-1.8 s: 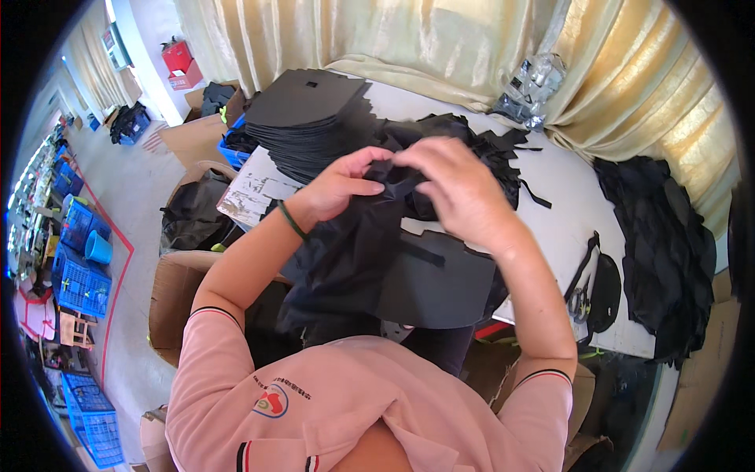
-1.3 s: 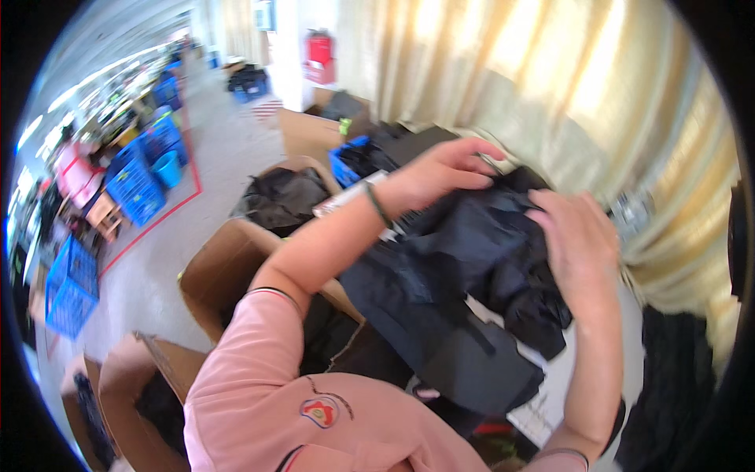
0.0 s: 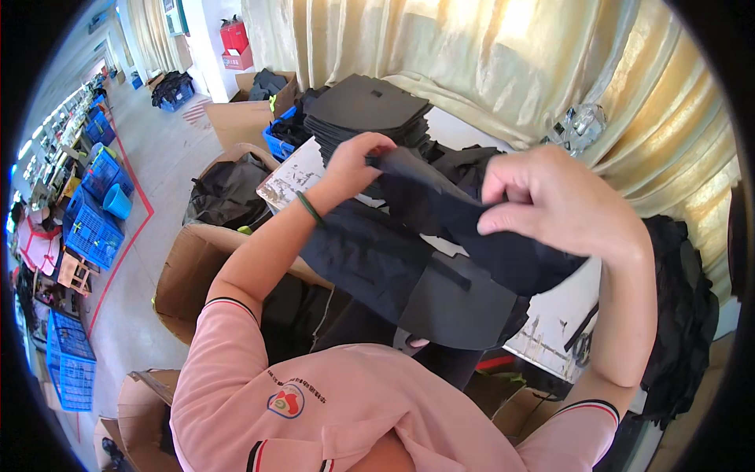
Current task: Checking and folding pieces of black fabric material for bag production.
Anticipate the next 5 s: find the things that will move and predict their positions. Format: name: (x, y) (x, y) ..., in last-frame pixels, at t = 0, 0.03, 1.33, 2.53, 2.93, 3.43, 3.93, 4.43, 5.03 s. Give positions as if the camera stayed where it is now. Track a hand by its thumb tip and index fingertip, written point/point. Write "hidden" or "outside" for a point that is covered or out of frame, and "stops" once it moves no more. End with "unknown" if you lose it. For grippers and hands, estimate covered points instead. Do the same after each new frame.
black fabric piece with strap: (454, 218) (452, 216) (401, 283) (388, 272) (403, 273) (374, 273) (475, 318) (380, 254) (380, 254)
dark foam panel with square hole: (366, 103) (366, 103) (366, 103) (367, 101) (395, 136) (427, 251) (408, 264) (447, 307) (446, 306)
left hand: (380, 169)/(390, 148) (371, 171)/(381, 149) (343, 219)/(342, 211) (356, 130)/(359, 111) (349, 157)/(355, 139) (409, 230)/(422, 197) (396, 201)/(399, 195) (328, 192)/(325, 176) (448, 288)/(467, 282)
right hand: (493, 226)/(505, 207) (493, 243)/(505, 225) (440, 325)/(447, 286) (419, 232)/(416, 227) (442, 200)/(445, 200) (430, 225)/(430, 215) (453, 257)/(444, 234) (475, 294)/(476, 268) (472, 298)/(479, 265)

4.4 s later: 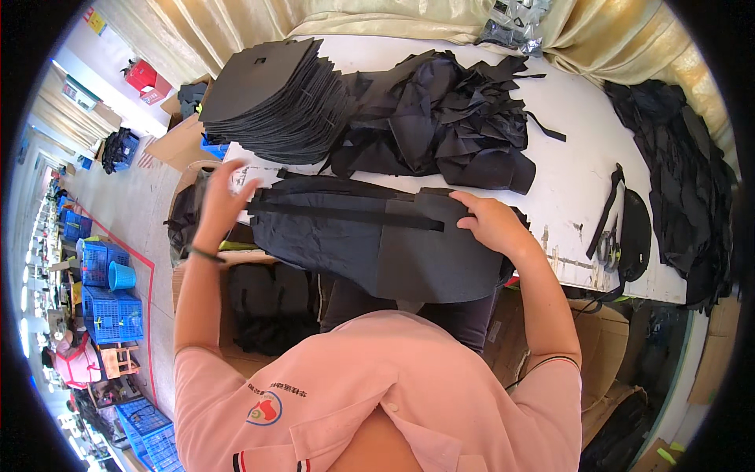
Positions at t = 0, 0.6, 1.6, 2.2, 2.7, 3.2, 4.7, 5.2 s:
black fabric piece with strap: hidden hidden (422, 101) (369, 95) (364, 70) (382, 64) (375, 235) (371, 239)
left hand: (256, 186)/(248, 170) (423, 234)/(446, 217) (414, 283)/(443, 245) (360, 94)/(353, 76) (298, 34)/(322, 37) (320, 50)/(341, 25) (284, 209)/(270, 204) (248, 183)/(244, 173)
right hand: (461, 227)/(454, 197) (456, 237)/(450, 197) (421, 124)/(434, 105) (367, 66)/(382, 72) (404, 60)/(384, 20) (377, 48)/(361, 31) (437, 268)/(425, 225) (422, 253)/(408, 207)

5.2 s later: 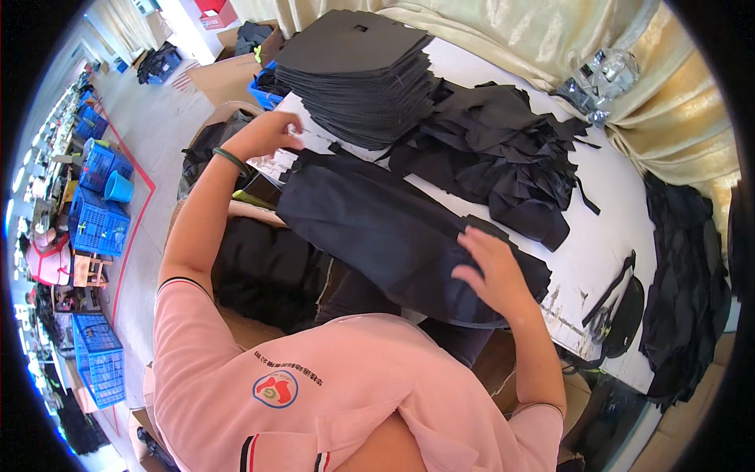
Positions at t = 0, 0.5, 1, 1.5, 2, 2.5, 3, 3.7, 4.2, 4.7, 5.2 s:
black fabric piece with strap: (395, 242) (386, 237) (369, 241) (381, 251) (407, 251) (452, 281) (490, 298) (382, 233) stops
dark foam panel with square hole: (352, 41) (352, 41) (349, 45) (387, 72) (404, 135) (396, 230) (445, 231) (482, 280) (484, 284) (486, 286) (485, 278)
left hand: (303, 147)/(301, 136) (355, 78)/(344, 44) (348, 77)/(359, 56) (327, 130)/(342, 106) (329, 180)/(342, 158) (403, 224)/(421, 180) (419, 180)/(432, 169) (303, 140)/(299, 124) (466, 256)/(490, 244) (467, 255)/(496, 242) (428, 312)/(475, 282)
right hand: (454, 277)/(459, 232) (419, 190)/(416, 180) (429, 186)/(424, 179) (458, 151)/(459, 141) (454, 174)/(457, 171) (430, 200)/(424, 185) (453, 239)/(432, 202) (498, 262)/(499, 233) (495, 270)/(505, 230) (498, 267)/(504, 234) (499, 205)/(504, 185)

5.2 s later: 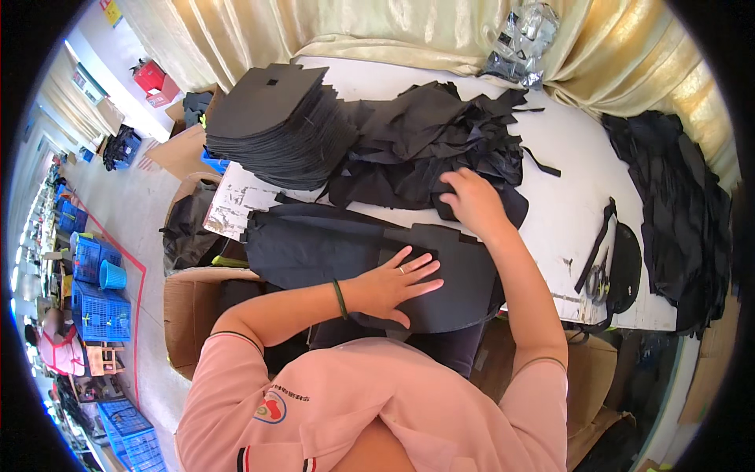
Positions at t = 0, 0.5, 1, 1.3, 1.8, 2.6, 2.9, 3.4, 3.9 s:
black fabric piece with strap: hidden (386, 175) (368, 145) (374, 171) (338, 176) (329, 278) (351, 302) (366, 267) (347, 271)
left hand: (406, 326)/(441, 284) (360, 178)/(367, 186) (361, 140)/(364, 112) (363, 145)/(349, 86) (290, 133)/(294, 108) (220, 216)/(226, 202) (233, 252)/(231, 244) (269, 235)/(261, 225) (275, 220)/(280, 201)
right hand: (444, 202)/(443, 181) (402, 170)/(401, 167) (386, 142)/(385, 93) (379, 123)/(381, 103) (380, 182)/(397, 127) (457, 327)/(446, 313) (470, 307)/(476, 297) (428, 303)/(419, 261) (393, 270)/(386, 219)

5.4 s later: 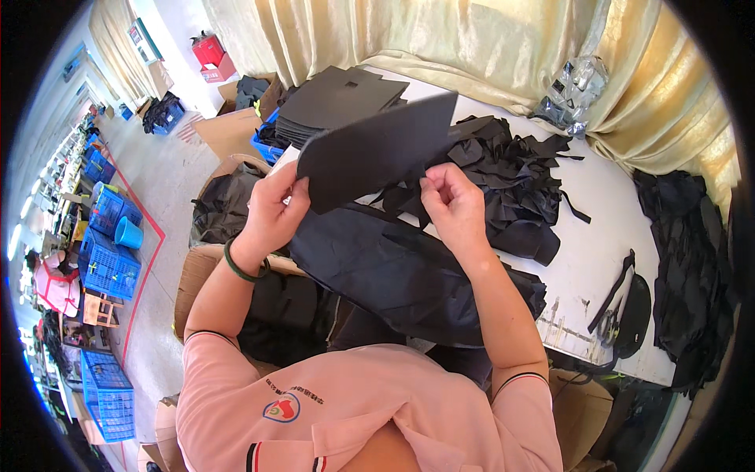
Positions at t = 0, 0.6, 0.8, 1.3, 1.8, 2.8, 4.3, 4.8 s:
black fabric piece with strap: (401, 274) (467, 315) (492, 318) (370, 265) (387, 263) stops
dark foam panel with square hole: (377, 151) (402, 238) (410, 244) (462, 299) (456, 299) (462, 302) stops
black fabric piece with strap: hidden hidden hidden hidden hidden hidden (488, 255) (447, 238)
left hand: (302, 185)/(315, 167) (399, 225)/(408, 206) (402, 214)/(415, 207) (248, 170)/(249, 171) (453, 279)/(471, 262) (428, 330)/(471, 302) (499, 232)/(519, 209) (361, 185)/(371, 175)
right hand: (425, 185)/(431, 185) (422, 213)/(410, 206) (444, 233)/(417, 216) (488, 283)/(490, 257) (485, 288)/(491, 253) (506, 228)/(511, 207) (509, 263)/(528, 254) (550, 404)/(551, 397)

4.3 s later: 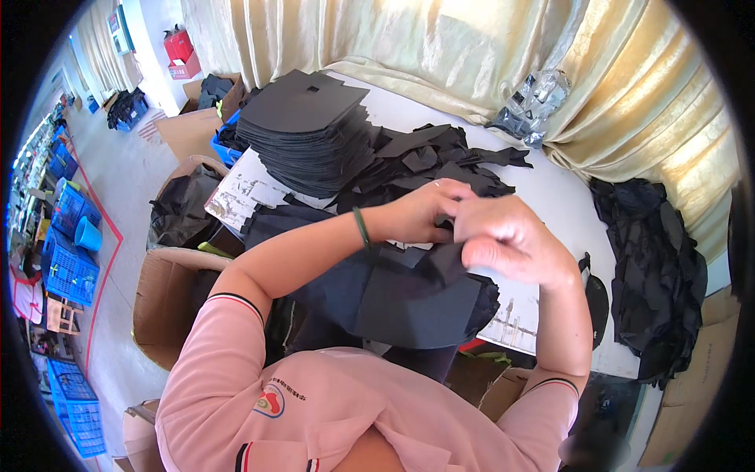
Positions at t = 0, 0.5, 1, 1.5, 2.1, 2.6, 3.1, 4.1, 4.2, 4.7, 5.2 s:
black fabric piece with strap: (439, 257) (398, 241) (344, 302) (352, 279) (346, 280) (342, 290) (332, 276) (363, 292) (416, 318) (429, 314) (315, 266)
dark foam panel with square hole: (304, 101) (304, 101) (304, 101) (304, 101) (304, 101) (304, 101) (312, 102) (375, 209) (377, 239) (363, 253) (414, 301)
left hand: (449, 236)/(470, 214) (314, 190)/(325, 181) (249, 249)/(237, 234) (263, 236)/(256, 225) (250, 251)/(248, 237) (336, 243)/(333, 232) (309, 141)/(306, 117) (303, 251)/(325, 230) (321, 263)/(344, 227) (353, 225)/(371, 213) (194, 176)/(197, 167)
right hand: (458, 263)/(478, 255) (511, 397)/(511, 391) (460, 313)/(465, 318) (405, 328)/(405, 286) (405, 332)/(405, 286) (349, 251)/(348, 213) (371, 244)/(366, 238) (387, 205)/(388, 205) (383, 212)/(384, 206) (394, 240)/(375, 232) (436, 280)/(431, 258)

